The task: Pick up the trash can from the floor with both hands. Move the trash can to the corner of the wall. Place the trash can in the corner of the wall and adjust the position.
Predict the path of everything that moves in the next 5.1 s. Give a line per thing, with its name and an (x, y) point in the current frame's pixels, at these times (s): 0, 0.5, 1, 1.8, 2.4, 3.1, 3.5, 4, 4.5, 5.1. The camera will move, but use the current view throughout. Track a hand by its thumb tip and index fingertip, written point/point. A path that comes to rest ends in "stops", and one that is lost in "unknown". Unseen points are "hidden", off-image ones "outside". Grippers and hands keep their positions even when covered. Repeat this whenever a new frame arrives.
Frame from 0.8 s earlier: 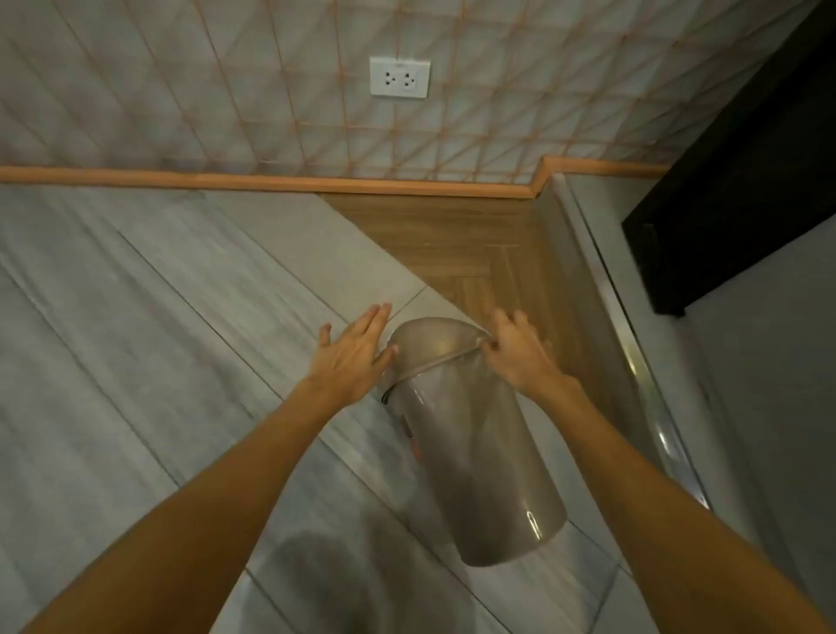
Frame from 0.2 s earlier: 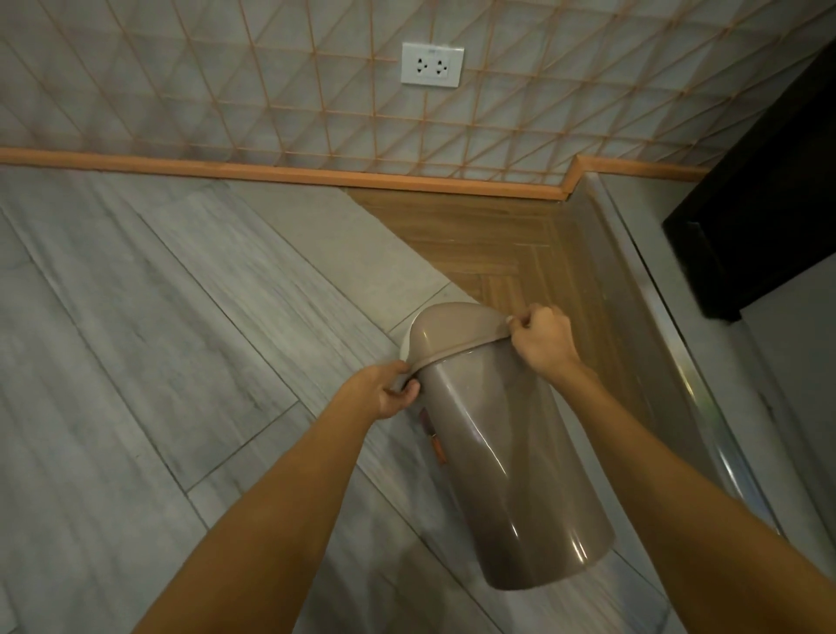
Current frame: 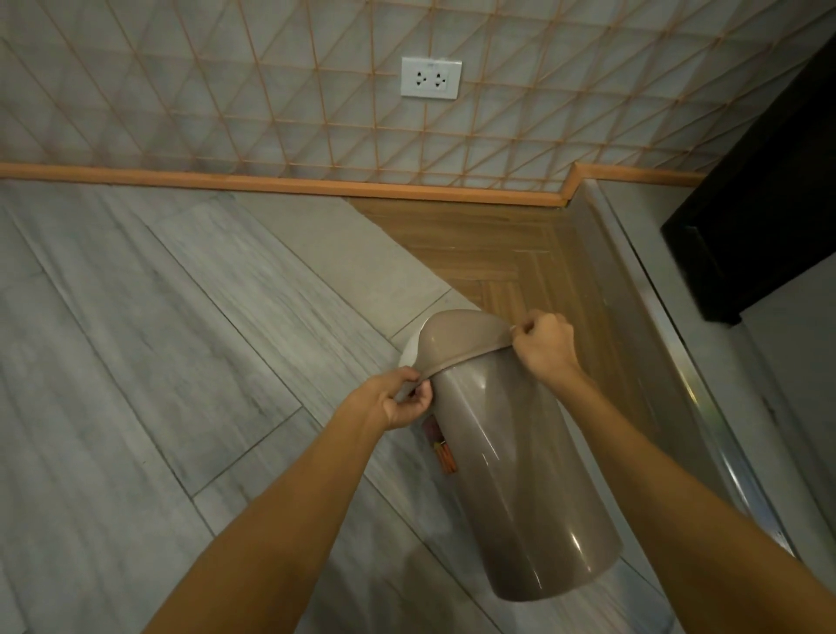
taupe trash can with white swing lid: (512, 451) (478, 382) (461, 342) (476, 355) (497, 324) (508, 212) (518, 198) (526, 197) (518, 166) (512, 145)
left hand: (425, 377)/(424, 379) (453, 332)/(450, 331) (493, 382)/(468, 382) (428, 402)/(395, 278) (445, 360)/(406, 262) (487, 219)/(451, 152) (495, 220)/(464, 148) (504, 227)/(471, 153) (505, 186)/(470, 125) (478, 160)/(471, 101)
right hand: (520, 324)/(521, 337) (544, 297)/(562, 292) (544, 318)/(533, 297) (511, 421)/(565, 286) (517, 359)/(532, 269) (545, 231)/(551, 195) (550, 233)/(558, 196) (558, 235)/(569, 193) (557, 194)/(566, 156) (554, 166)/(566, 136)

